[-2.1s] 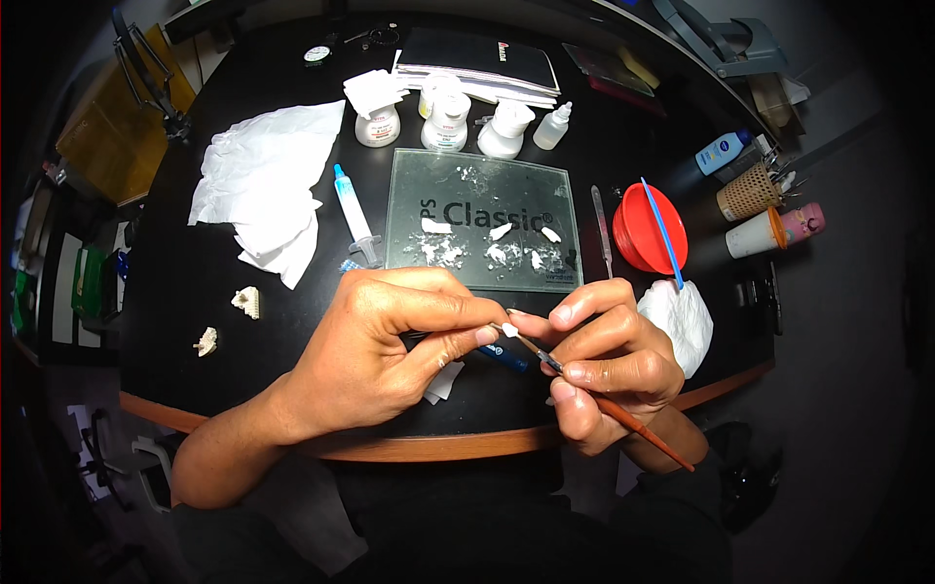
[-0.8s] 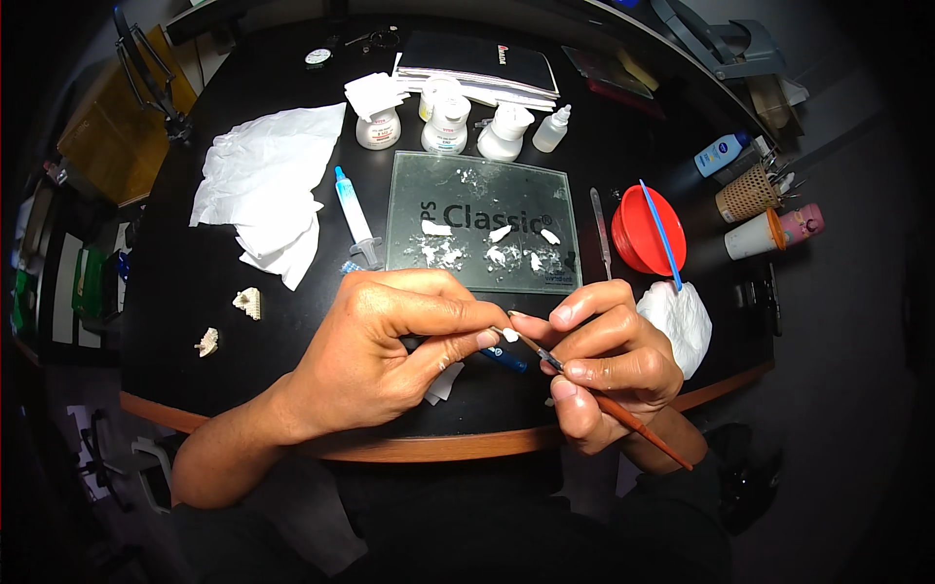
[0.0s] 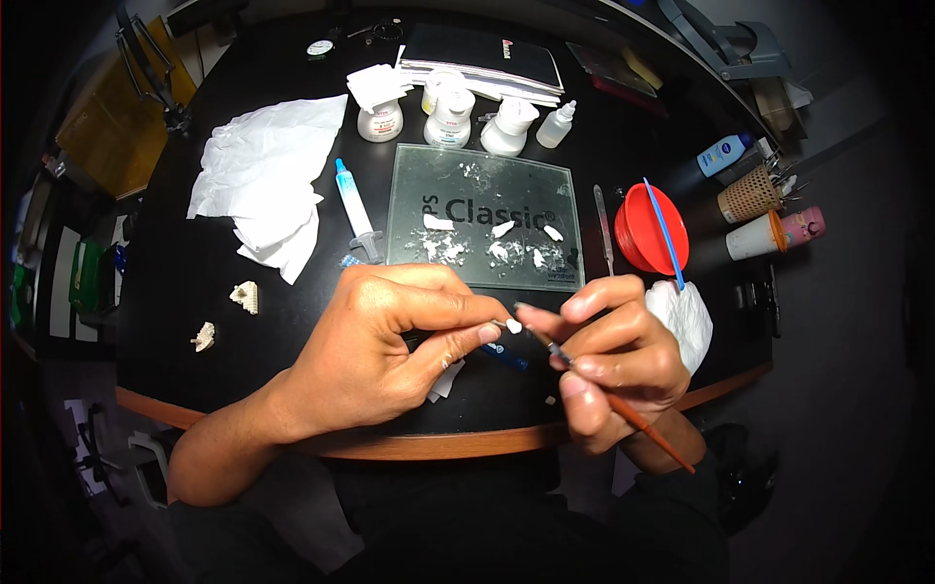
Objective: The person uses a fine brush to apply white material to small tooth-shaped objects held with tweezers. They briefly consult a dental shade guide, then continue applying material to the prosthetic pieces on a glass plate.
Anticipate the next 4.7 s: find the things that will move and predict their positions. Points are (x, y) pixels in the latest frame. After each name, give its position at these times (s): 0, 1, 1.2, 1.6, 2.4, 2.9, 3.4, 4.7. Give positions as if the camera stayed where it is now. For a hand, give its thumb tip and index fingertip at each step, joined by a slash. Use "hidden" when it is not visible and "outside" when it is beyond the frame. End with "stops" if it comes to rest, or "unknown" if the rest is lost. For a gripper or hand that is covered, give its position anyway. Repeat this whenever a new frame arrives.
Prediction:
fine brush with orange-brown handle: (611, 400) (641, 299) (640, 299) (642, 298) (611, 335) (598, 380) (588, 391) (586, 394)
small white dental crown: (513, 326) (487, 299) (488, 299) (489, 300) (491, 295) (503, 306) (506, 311) (508, 313)
metal tweezers: (453, 328) (432, 310) (432, 311) (432, 312) (433, 308) (443, 316) (446, 322) (443, 324)
left hand: (484, 334)/(504, 319) (450, 310)/(462, 290) (450, 310)/(463, 290) (450, 310)/(464, 292) (457, 311)/(465, 287) (475, 324)/(486, 304) (473, 330)/(490, 310) (472, 330)/(497, 314)
right hand: (565, 362)/(578, 357) (581, 270)/(588, 283) (582, 270)/(586, 283) (584, 271)/(589, 283) (563, 305)/(575, 288) (547, 344)/(564, 332) (534, 351)/(545, 348) (534, 357)/(544, 358)

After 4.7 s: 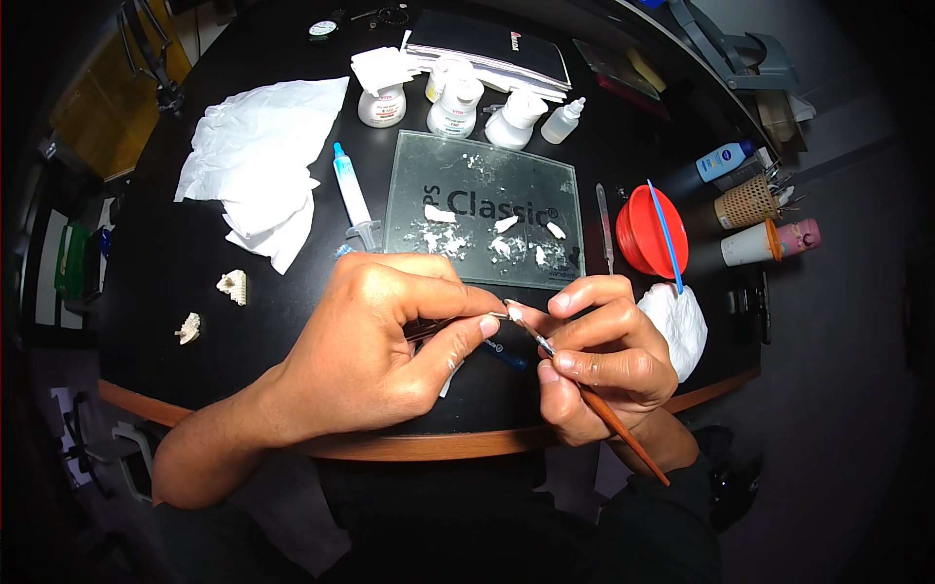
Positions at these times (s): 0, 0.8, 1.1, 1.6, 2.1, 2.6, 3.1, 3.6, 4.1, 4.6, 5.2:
fine brush with orange-brown handle: (593, 399) (592, 401) (591, 399) (593, 401) (594, 403) (590, 399) (590, 401) (619, 403) (624, 408) (621, 409) (621, 416)
small white dental crown: (514, 312) (516, 316) (516, 316) (517, 317) (519, 318) (515, 316) (515, 316) (522, 334) (515, 352) stops
metal tweezers: (446, 323) (445, 324) (445, 324) (445, 324) (447, 326) (444, 324) (444, 325) (458, 330) (456, 337) stops
right hand: (539, 359)/(553, 362) (539, 361)/(550, 364) (537, 360)/(548, 363) (539, 364)/(551, 364) (542, 362)/(553, 364) (534, 365)/(546, 364) (532, 364)/(543, 364) (560, 371)/(585, 371) (559, 380)/(585, 379) (554, 382)/(582, 380) (558, 387)/(586, 388)

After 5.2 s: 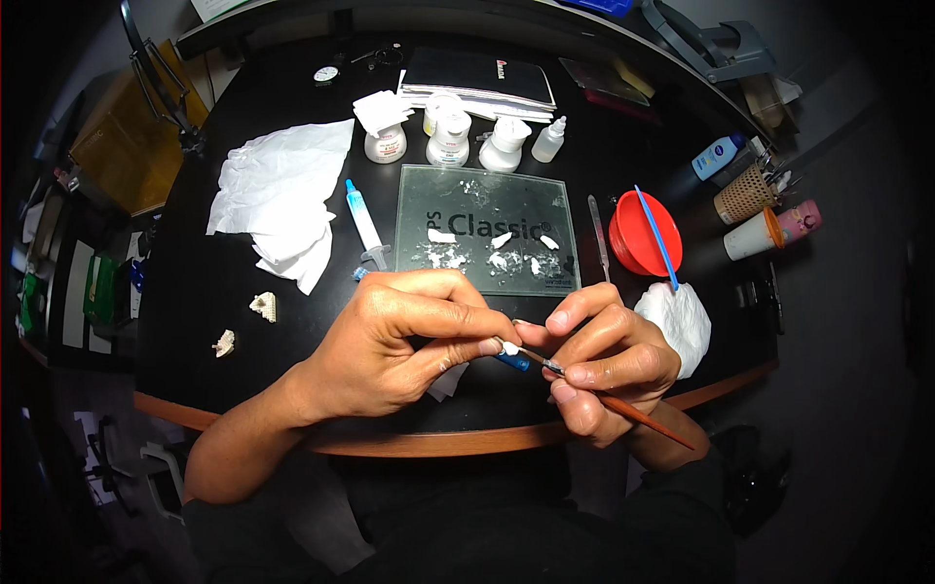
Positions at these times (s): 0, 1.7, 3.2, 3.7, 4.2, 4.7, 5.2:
fine brush with orange-brown handle: (606, 400) (607, 415) (603, 403) (598, 398) (588, 408) stops
small white dental crown: (510, 347) (510, 362) (512, 330) (515, 326) (517, 328) (518, 324) (518, 332)
left hand: (487, 352)/(511, 341) (487, 354)/(517, 340) (486, 336)/(506, 321) stops
right hand: (548, 378)/(567, 374) (551, 389)/(564, 393) (551, 370)/(563, 365) (542, 361)/(562, 361) (535, 373)/(549, 370) stops

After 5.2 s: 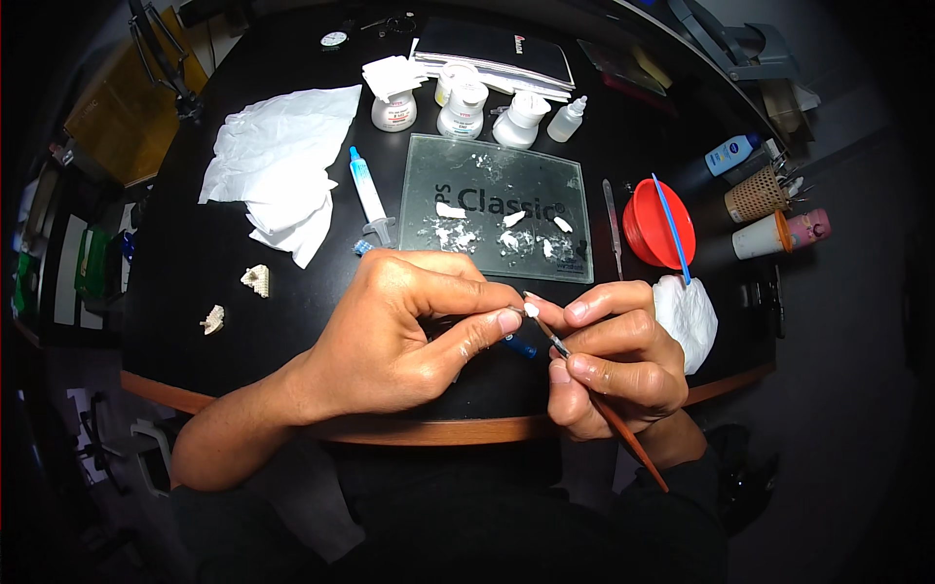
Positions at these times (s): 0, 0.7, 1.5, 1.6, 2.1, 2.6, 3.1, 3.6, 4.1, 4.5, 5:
fine brush with orange-brown handle: (603, 404) (610, 414) (608, 417) (611, 419) (609, 421) (616, 415) (640, 395) (584, 426) (630, 392) stops
small white dental crown: (532, 318) (532, 331) (532, 331) (533, 334) (532, 337) (531, 344) (523, 340) (516, 312) (513, 298) (515, 295) (518, 304)
metal tweezers: (472, 318) (474, 323) (474, 323) (475, 324) (473, 325) (474, 329) (469, 327) (460, 311) (472, 353) (470, 366) (476, 357)
right hand: (544, 363)/(563, 361) (553, 386)/(576, 381) (545, 393)/(569, 384) (551, 398)/(572, 390) (543, 408)/(568, 390) (556, 394)/(576, 389) (583, 364)/(607, 363) (523, 385)/(523, 397) (575, 344)/(605, 352) (560, 350)/(591, 352) (564, 353)/(591, 359)

